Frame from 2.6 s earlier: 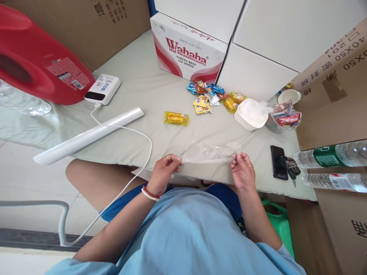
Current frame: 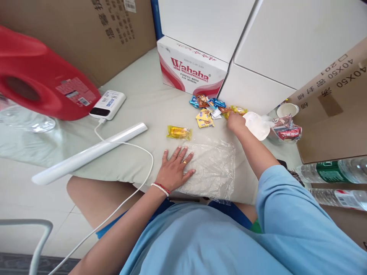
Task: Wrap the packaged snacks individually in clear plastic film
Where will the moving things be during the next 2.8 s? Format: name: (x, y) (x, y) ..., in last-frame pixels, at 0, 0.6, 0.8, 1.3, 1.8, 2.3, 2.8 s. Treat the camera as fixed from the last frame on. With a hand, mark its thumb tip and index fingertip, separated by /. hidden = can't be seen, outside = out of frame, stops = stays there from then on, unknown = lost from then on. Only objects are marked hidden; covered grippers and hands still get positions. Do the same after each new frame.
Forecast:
yellow wrapped snack cake: (227, 113) (214, 149) (202, 162) stops
blue snack packet: (217, 103) (217, 103) (217, 103) (217, 103) (215, 106) (218, 128) (203, 171)
right hand: (229, 120)/(232, 114) (223, 157)/(215, 143) (210, 171)/(204, 158) (216, 115)/(214, 111) (215, 113)/(218, 108) (222, 127)/(224, 131) (212, 166)/(214, 152)

